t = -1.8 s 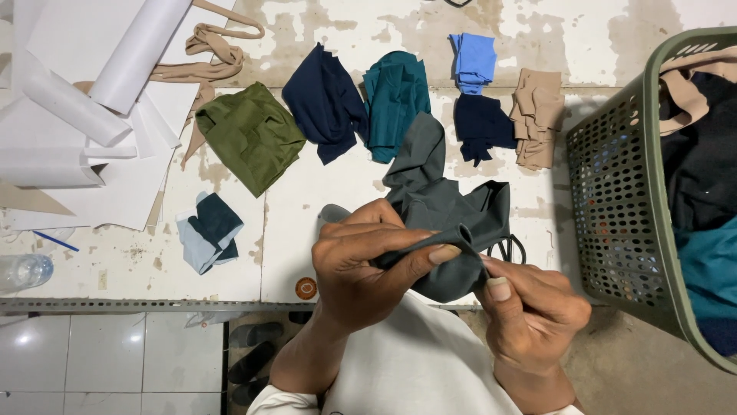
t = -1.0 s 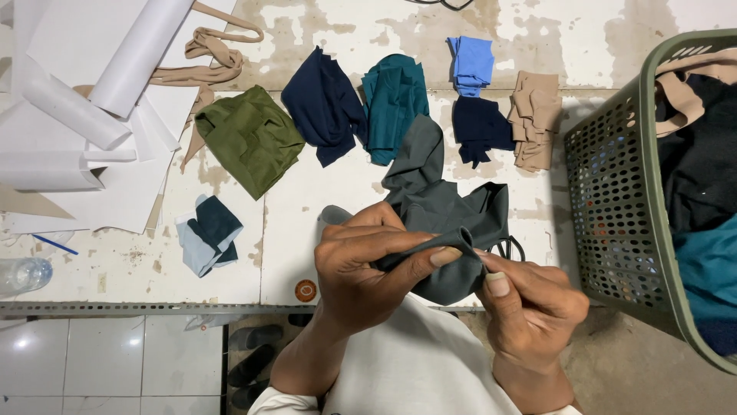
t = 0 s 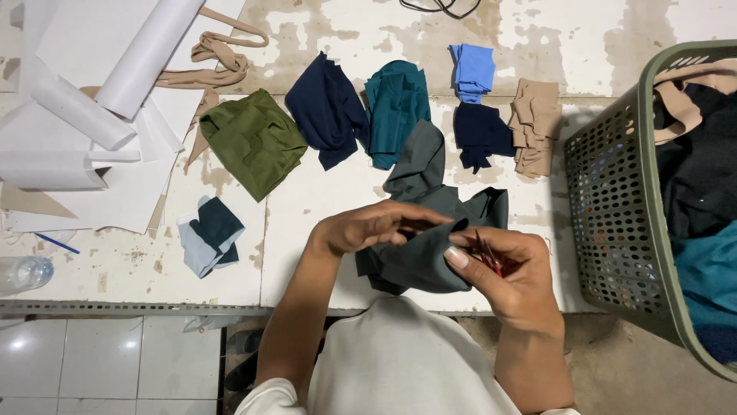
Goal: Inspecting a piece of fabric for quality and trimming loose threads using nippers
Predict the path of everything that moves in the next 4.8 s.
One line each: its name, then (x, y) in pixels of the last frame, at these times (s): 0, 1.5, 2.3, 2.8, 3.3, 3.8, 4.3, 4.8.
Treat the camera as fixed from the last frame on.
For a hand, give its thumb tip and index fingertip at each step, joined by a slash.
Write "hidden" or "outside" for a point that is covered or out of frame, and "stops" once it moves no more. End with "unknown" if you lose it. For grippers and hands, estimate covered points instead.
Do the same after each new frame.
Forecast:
dark grey fabric piece: (432, 236) (429, 218) (423, 223) stops
red thread nippers: (489, 257) (530, 273) (494, 275) (490, 277) (489, 276) (491, 276) (492, 272) (486, 273)
left hand: (390, 218)/(458, 219) (469, 261)/(431, 186) (457, 274)/(402, 194) (453, 275)/(414, 190) (454, 274)/(421, 191) (458, 274)/(427, 190) (458, 274)/(422, 189) (459, 268)/(416, 199)
right hand: (452, 253)/(452, 251) (491, 253)/(490, 244) (497, 288)/(486, 247) (495, 287)/(484, 254) (492, 285)/(485, 261) (494, 287)/(492, 255) (495, 281)/(493, 248) (491, 280)/(490, 255)

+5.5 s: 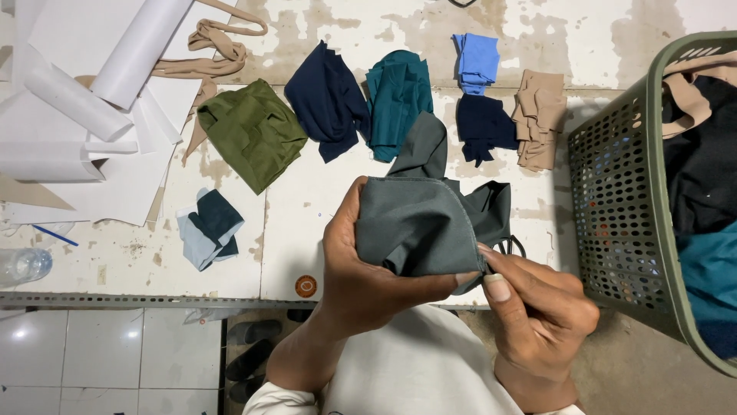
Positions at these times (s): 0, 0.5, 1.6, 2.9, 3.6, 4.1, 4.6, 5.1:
left hand: (466, 276)/(417, 199) (465, 270)/(418, 196) (464, 273)/(425, 194) (465, 272)/(431, 205) stops

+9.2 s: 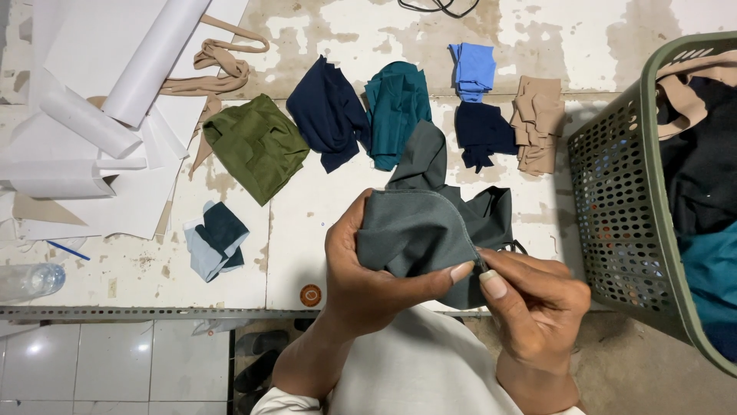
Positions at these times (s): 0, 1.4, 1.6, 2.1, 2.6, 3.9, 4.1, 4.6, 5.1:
red thread nippers: (483, 266) (486, 261) (485, 261) (496, 265) (508, 277) (492, 261) stops
left hand: (461, 264)/(426, 217) (464, 264)/(431, 214) (466, 265)/(430, 215) (465, 266)/(434, 212) (457, 251)/(417, 207) (462, 254)/(407, 211) stops
right hand: (487, 274)/(484, 249) (492, 271)/(487, 246) (491, 269)/(481, 248) (502, 280)/(490, 245) (516, 292)/(488, 249) (495, 267)/(478, 282) (500, 271)/(484, 243) (496, 266)/(485, 288) (497, 273)/(481, 249)

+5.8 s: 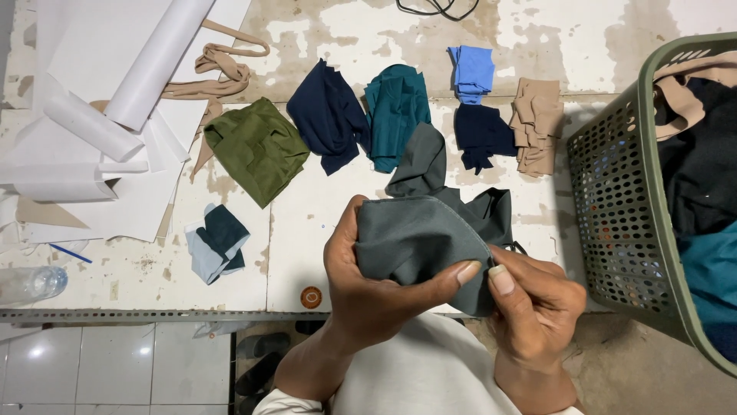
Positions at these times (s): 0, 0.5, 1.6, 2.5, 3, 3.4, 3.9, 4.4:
left hand: (464, 265)/(414, 217) (460, 258)/(410, 213) (467, 260)/(412, 213) (471, 271)/(417, 229) (470, 272)/(419, 226) (473, 275)/(417, 231) stops
right hand: (498, 272)/(482, 245) (495, 275)/(480, 248) (501, 266)/(479, 260) (504, 276)/(484, 248) (504, 279)/(484, 249) (500, 272)/(482, 280) (505, 275)/(486, 248) (506, 280)/(488, 248)

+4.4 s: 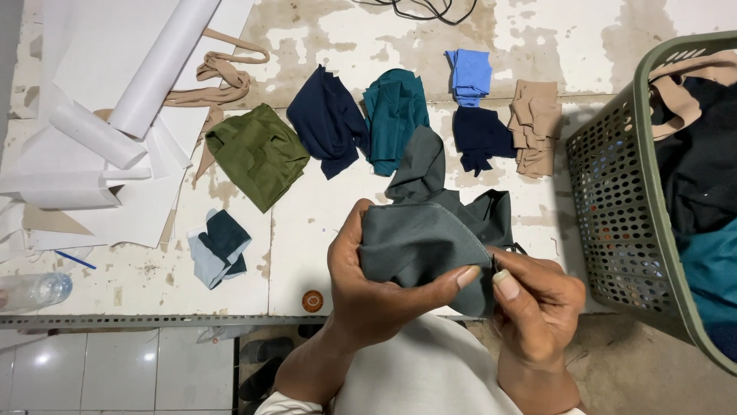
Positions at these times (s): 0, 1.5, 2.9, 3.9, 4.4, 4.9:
red thread nippers: (496, 266) (495, 271) (514, 296) (493, 263) (493, 268) (492, 272)
left hand: (465, 273)/(412, 233) (466, 276)/(409, 242) (460, 274)/(424, 208) (462, 266)/(414, 218) (468, 273)/(405, 241) (465, 275)/(409, 240)
right hand: (501, 281)/(483, 249) (509, 287)/(493, 252) (472, 282)/(482, 272) (501, 279)/(488, 241) (501, 279)/(487, 251) (499, 282)/(488, 252)

